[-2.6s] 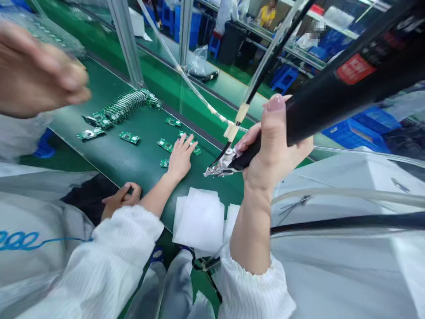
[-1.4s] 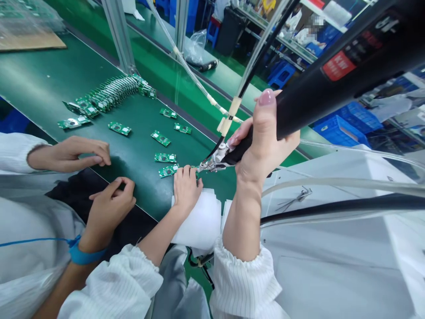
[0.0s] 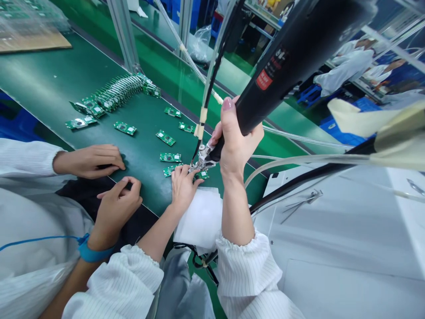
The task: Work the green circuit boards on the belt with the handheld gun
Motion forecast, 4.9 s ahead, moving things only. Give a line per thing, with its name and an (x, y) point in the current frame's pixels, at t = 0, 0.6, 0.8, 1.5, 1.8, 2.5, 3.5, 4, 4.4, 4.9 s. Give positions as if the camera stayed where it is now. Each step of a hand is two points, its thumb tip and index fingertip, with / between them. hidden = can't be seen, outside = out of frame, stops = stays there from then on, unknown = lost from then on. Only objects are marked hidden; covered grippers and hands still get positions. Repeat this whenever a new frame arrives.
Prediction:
black screwdriver gun: (261, 92) (334, 85) (306, 90) (270, 106) (259, 107) (304, 110) (300, 110) (299, 109) (297, 109) (294, 116)
green circuit board: (201, 175) (200, 175) (201, 176) (200, 176) (200, 176) (172, 167) (169, 157) (170, 155) (167, 156) (161, 155)
green circuit board: (170, 170) (170, 170) (170, 170) (170, 170) (170, 170) (168, 166) (169, 160) (170, 158) (167, 159) hidden
left hand: (201, 178)/(199, 170) (201, 179)/(199, 171) (201, 178)/(198, 171) (200, 176)/(196, 174) (199, 177)/(195, 173) (175, 170)/(173, 161) (171, 162)/(173, 153) (173, 162)/(169, 152) (170, 161)/(168, 154) (158, 140)/(165, 132)
right hand: (224, 96)/(226, 110) (298, 62)/(278, 90) (260, 84)/(252, 105) (230, 105)/(229, 121) (220, 111)/(220, 128) (278, 84)/(268, 107) (280, 83)/(267, 106) (278, 82)/(264, 108) (276, 83)/(265, 105) (275, 87)/(264, 108)

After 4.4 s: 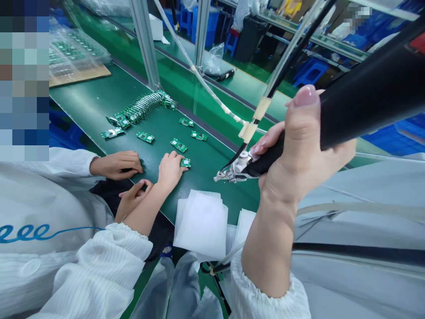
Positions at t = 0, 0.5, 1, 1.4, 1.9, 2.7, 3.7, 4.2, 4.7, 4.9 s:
black screwdriver gun: (335, 110) (331, 118) (334, 113) (338, 117) (336, 117) (340, 115) (327, 99) (298, 99) (293, 99) (290, 99)
green circuit board: (179, 145) (179, 146) (209, 174) (209, 172) (211, 175) (215, 182) stops
left hand: (186, 167)/(185, 161) (176, 147)/(182, 140) (209, 178)/(212, 171) (209, 177)/(210, 168) (211, 179)/(211, 173) (211, 186)/(209, 175) (216, 186)/(216, 179) stops
right hand: (306, 82)/(292, 108) (304, 88)/(290, 111) (308, 89)/(299, 111) (309, 90)/(297, 114) (310, 91)/(294, 115) (307, 96)/(291, 113) (277, 97)/(273, 113) (254, 103)/(254, 116) (249, 103)/(250, 117) (248, 103)/(250, 116)

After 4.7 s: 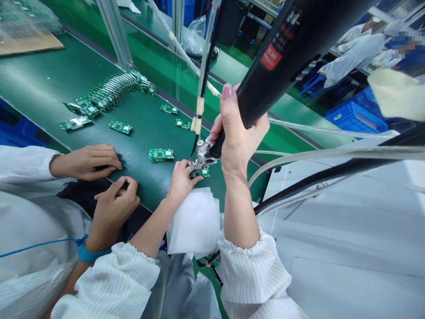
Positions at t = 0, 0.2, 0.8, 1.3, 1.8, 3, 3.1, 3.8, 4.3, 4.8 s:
black screwdriver gun: (264, 80) (262, 80) (279, 77) (349, 67) (353, 73) (417, 49) (413, 52) (397, 45) (288, 70) (276, 77)
green circuit board: (200, 173) (200, 172) (200, 173) (196, 168) (199, 168) (243, 188) stops
green circuit board: (183, 124) (183, 124) (183, 124) (183, 124) (183, 124) (188, 124) (194, 129) (204, 168) (200, 173) (199, 173)
left hand: (201, 176)/(201, 168) (201, 176)/(200, 168) (201, 176)/(202, 168) (199, 170)/(198, 167) (124, 177)/(138, 177) (196, 127)/(194, 123) (197, 132)/(198, 131) (204, 172)/(206, 166) (200, 177)/(202, 169) (200, 177)/(201, 169)
right hand: (222, 84)/(225, 100) (221, 85)/(224, 100) (239, 73)/(239, 92) (324, 33)/(319, 59) (324, 47)/(324, 68) (387, 19)/(352, 61) (382, 20)/(354, 59) (344, 21)/(324, 59) (241, 73)/(237, 93) (236, 78)/(234, 97)

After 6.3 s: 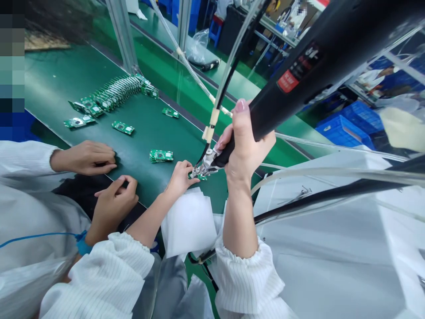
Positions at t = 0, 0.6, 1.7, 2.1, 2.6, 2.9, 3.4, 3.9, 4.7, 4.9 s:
black screwdriver gun: (279, 99) (263, 112) (337, 96) (339, 98) (338, 98) (345, 105) (329, 91) (327, 95) (261, 104) (259, 104)
green circuit board: (198, 175) (199, 176) (166, 155) (163, 154) stops
green circuit board: (123, 128) (123, 128) (123, 128) (146, 129) (167, 131) (207, 156) (204, 166) (201, 173) (198, 176) (198, 176)
left hand: (199, 180)/(197, 174) (200, 179)/(199, 172) (166, 155)/(167, 150) (130, 131)/(137, 121) (167, 133)/(164, 129) (210, 152)/(207, 149) (209, 171)/(196, 160) (192, 172)/(205, 172) (197, 179)/(198, 174) (197, 179)/(198, 174)
right hand: (237, 97)/(234, 115) (229, 108)/(228, 122) (316, 62)/(290, 92) (326, 65)/(298, 94) (318, 68)/(291, 94) (322, 75)/(306, 96) (285, 84)/(273, 106) (285, 87)/(278, 107) (227, 101)/(225, 118) (226, 102)/(223, 118)

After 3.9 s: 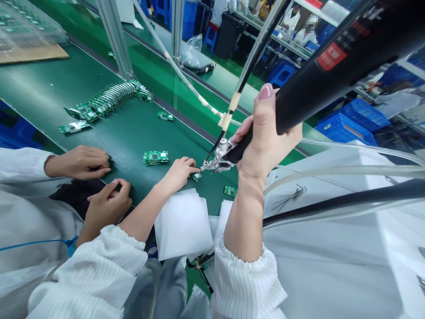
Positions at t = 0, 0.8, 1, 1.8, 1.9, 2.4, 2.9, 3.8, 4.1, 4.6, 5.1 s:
black screwdriver gun: (305, 89) (243, 101) (240, 101) (265, 95) (309, 71) (252, 112) (246, 113) (372, 58) hidden hidden (363, 100)
green circuit board: (230, 191) (230, 191) (230, 191) (230, 191) (230, 191) (230, 191) (230, 191) (230, 191) (241, 196) (217, 188) (216, 186)
green circuit board: (195, 175) (192, 177) (192, 177) (192, 179) (192, 177) (193, 179) (193, 179) (185, 170) (181, 173) stops
left hand: (187, 174)/(201, 173) (193, 181)/(194, 176) (193, 181)/(194, 175) (193, 181)/(195, 176) (193, 181)/(195, 175) (193, 181)/(191, 179) (194, 181)/(192, 177) (189, 173)/(194, 165) (241, 190)/(239, 182) (215, 178)/(218, 176) (212, 174)/(213, 183)
right hand: (263, 82)/(261, 104) (208, 100)/(210, 117) (207, 100)/(209, 117) (233, 83)/(227, 106) (266, 45)/(249, 82) (214, 109)/(216, 124) (211, 109)/(212, 123) unknown

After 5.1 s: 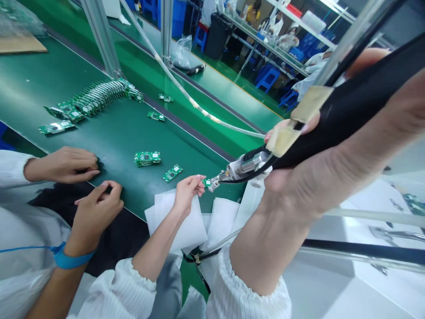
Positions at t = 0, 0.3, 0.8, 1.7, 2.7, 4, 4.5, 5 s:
black screwdriver gun: (321, 109) (304, 107) (275, 125) (270, 124) (269, 124) (311, 82) hidden hidden
green circuit board: (207, 183) (205, 183) (205, 183) (206, 184) (209, 185) (177, 228) hidden hidden
left hand: (203, 173)/(205, 182) (205, 183)/(204, 179) (207, 186)/(205, 182) (207, 186)/(203, 183) (206, 186)/(204, 182) (180, 203)/(185, 211) unknown

